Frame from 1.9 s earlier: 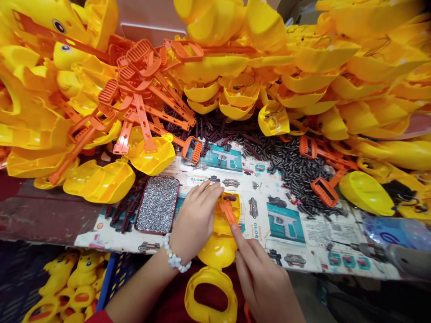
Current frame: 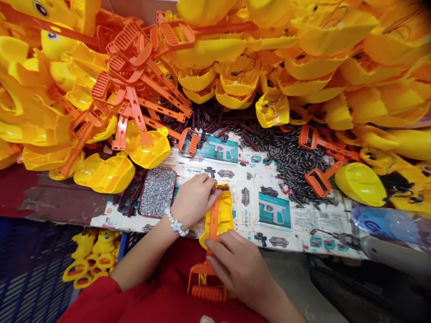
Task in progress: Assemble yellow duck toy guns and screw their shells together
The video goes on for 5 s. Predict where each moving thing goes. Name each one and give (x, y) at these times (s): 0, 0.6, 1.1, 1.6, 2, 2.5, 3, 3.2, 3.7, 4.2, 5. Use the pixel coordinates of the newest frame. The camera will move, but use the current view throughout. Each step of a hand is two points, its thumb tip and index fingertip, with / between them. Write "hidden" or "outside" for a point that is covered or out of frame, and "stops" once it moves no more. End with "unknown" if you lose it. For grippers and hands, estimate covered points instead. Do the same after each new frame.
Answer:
yellow duck shell half with loop handle: (221, 228) (216, 232) (224, 244) (225, 246) (224, 248) (220, 243) (215, 234) (210, 227) (207, 222) (208, 224) (222, 189)
orange trigger lever: (212, 235) (219, 230) (225, 246) (226, 245) (228, 249) (227, 251) (224, 227) (220, 222) hidden hidden (220, 200)
small dark metal spring: hidden hidden hidden (267, 161) (221, 227) (214, 217) (208, 212) (208, 206) (206, 207) (207, 206) hidden
left hand: (219, 190)/(216, 188) (219, 191)/(216, 188) (218, 193)/(216, 188) (216, 194)/(215, 189) (215, 196)/(212, 191) (214, 198)/(212, 193) (203, 210)/(207, 199) (205, 213)/(207, 203) (207, 212)/(210, 202) (206, 214)/(209, 203) (193, 229)/(201, 206)
right hand: (212, 254)/(205, 245) (220, 244)/(216, 249) (251, 195)/(248, 193) (258, 158)/(265, 158) (225, 229)/(223, 228) (219, 218)/(217, 222) (214, 214)/(211, 214) (212, 207)/(209, 207) (212, 210)/(207, 210) (213, 210)/(206, 208) (302, 150)/(292, 134)

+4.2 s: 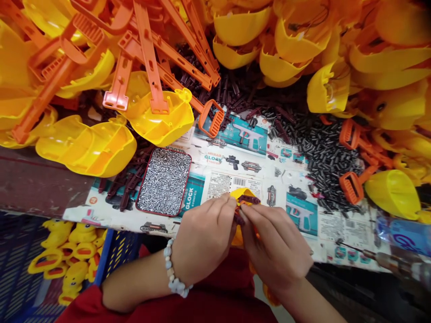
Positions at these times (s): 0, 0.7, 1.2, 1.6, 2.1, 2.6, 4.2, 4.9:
yellow duck shell half with loop handle: (238, 231) (286, 186) (244, 202) (244, 191) (263, 198) (262, 203) (200, 152) (249, 192)
orange trigger lever: hidden (282, 203) (240, 208) (241, 208) (255, 220) (257, 227) hidden (313, 230)
yellow duck shell half with printed eye: hidden hidden hidden outside (285, 224) (280, 223) (236, 212) (244, 228)
left hand: (235, 216)/(236, 201) (231, 243)/(229, 205) (206, 224)/(194, 193) (189, 218)/(201, 195) (212, 241)/(238, 218) (213, 252)/(244, 226) unknown
right hand: (247, 212)/(239, 210) outside unknown

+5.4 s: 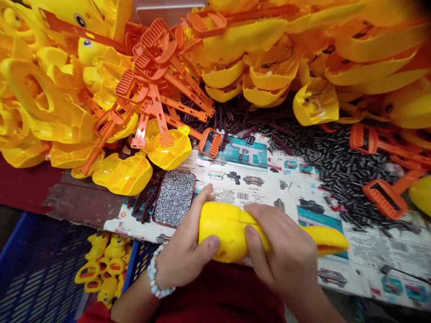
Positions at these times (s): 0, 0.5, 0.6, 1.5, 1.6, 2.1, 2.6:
yellow duck shell half with loop handle: (242, 214) (239, 222) (237, 222) (259, 213) (249, 194) (200, 204) (225, 214)
orange trigger lever: (325, 249) (326, 238) (327, 236) (331, 216) (389, 130) (183, 156) (221, 169)
yellow duck shell half with printed eye: (241, 242) (235, 252) (234, 252) (251, 236) (238, 243) (221, 244) (240, 260)
left hand: (221, 240)/(214, 191) (243, 300)/(213, 192) (243, 303)/(211, 191) (196, 218)/(204, 194) (169, 195)/(202, 187) (208, 251)/(203, 202) unknown
right hand: (253, 222)/(247, 210) (254, 237)/(245, 215) (254, 238)/(244, 214) (233, 254)/(236, 235) (227, 258)/(228, 242) (292, 230)/(261, 228) (281, 198)/(251, 208)

